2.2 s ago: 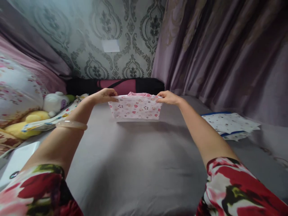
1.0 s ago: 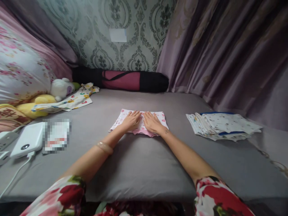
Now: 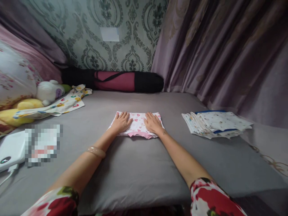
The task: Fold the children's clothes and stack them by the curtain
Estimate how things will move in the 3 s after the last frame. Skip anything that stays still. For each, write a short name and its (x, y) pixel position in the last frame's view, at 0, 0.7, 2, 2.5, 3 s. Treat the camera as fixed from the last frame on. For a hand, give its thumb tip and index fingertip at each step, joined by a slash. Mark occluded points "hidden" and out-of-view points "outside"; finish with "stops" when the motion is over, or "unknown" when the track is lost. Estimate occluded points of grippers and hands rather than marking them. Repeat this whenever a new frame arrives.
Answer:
left hand: (132, 119)/(130, 114) (127, 120)/(125, 116) (135, 133)/(133, 123) (135, 128)/(134, 120) (138, 122)/(138, 116)
right hand: (144, 119)/(146, 114) (154, 118)/(155, 114) (139, 130)/(137, 122) (147, 124)/(145, 118) (148, 121)/(147, 116)

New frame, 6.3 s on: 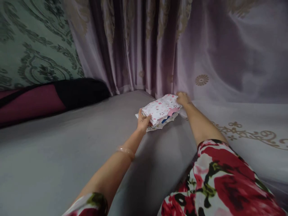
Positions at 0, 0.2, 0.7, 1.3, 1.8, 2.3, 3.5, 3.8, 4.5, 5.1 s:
white and pink printed child's top: (161, 109) (160, 109) (158, 110) (156, 117) stops
left hand: (152, 114)/(142, 110) (152, 115)/(147, 110) (149, 119)/(147, 114) (103, 138)/(105, 133) (57, 155)/(55, 148) (54, 155)/(53, 148) unknown
right hand: (179, 98)/(177, 96) (174, 99)/(173, 98) (167, 100)/(170, 98) (152, 107)/(155, 103) (143, 113)/(142, 109) (108, 126)/(111, 119) (85, 138)/(89, 129) (84, 138)/(89, 129) (10, 169)/(20, 164) (101, 140)/(104, 142)

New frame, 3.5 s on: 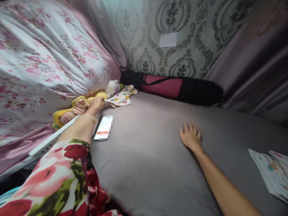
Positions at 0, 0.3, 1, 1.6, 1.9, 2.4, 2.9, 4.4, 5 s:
cream child's shirt with colorful letters: (120, 98) (126, 102) (155, 125) (184, 160) (187, 165) (189, 167) (187, 169) (180, 164) (177, 167)
right hand: (181, 129)/(184, 124) (181, 129)/(184, 124) (175, 125)/(170, 123) (224, 153)/(219, 155) (204, 155)/(200, 157) (218, 169)/(212, 166) (236, 195)/(220, 183) (214, 184)/(199, 168) (192, 180)/(191, 174)

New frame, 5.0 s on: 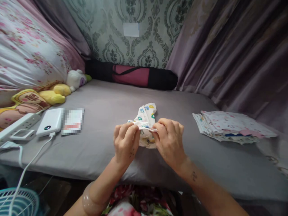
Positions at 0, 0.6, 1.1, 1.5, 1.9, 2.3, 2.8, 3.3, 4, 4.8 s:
cream child's shirt with colorful letters: (146, 127) (146, 127) (147, 127) (150, 121) (155, 115) (155, 120) (157, 117) (160, 94) (166, 86) (167, 75)
left hand: (138, 129)/(140, 130) (138, 132)/(144, 127) (139, 123)/(141, 121) (141, 99)/(140, 104) (144, 96)/(141, 101) (153, 103)/(148, 107) (140, 108)/(141, 111) (139, 70)/(139, 73) (152, 20)/(148, 25) (146, 21)/(147, 21)
right hand: (154, 129)/(153, 126) (155, 131)/(150, 128) (155, 123)/(157, 126) (164, 108)/(153, 116) (175, 114)/(172, 116) (167, 112)/(163, 116) (171, 105)/(171, 108) (182, 82)/(181, 83) (208, 44)/(208, 44) (216, 17)/(214, 26)

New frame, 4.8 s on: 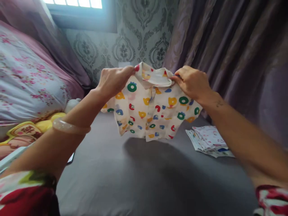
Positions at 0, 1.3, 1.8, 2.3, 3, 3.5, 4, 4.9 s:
cream child's shirt with colorful letters: (151, 105) hidden hidden (133, 161) (140, 162) (139, 154) (140, 155) (141, 152)

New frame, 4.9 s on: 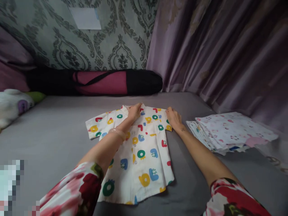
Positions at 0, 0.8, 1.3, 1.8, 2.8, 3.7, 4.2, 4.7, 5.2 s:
cream child's shirt with colorful letters: (134, 150) (132, 150) (131, 151) (131, 149) (130, 146) (130, 149) (131, 147) (131, 147) (131, 152)
left hand: (139, 107)/(142, 105) (101, 114)/(99, 114) (101, 117)/(97, 117) (93, 120)/(95, 112) (92, 175)/(88, 177) (85, 182)/(88, 173) (119, 147)/(119, 135) (101, 158)/(105, 142) (135, 214)/(133, 196)
right hand: (166, 111)/(167, 111) (137, 114)/(140, 108) (116, 118)/(119, 111) (116, 119)/(119, 112) (165, 158)/(168, 161) (174, 166)/(169, 160) (145, 145)/(146, 133) (164, 163)/(159, 147) (138, 207)/(136, 195)

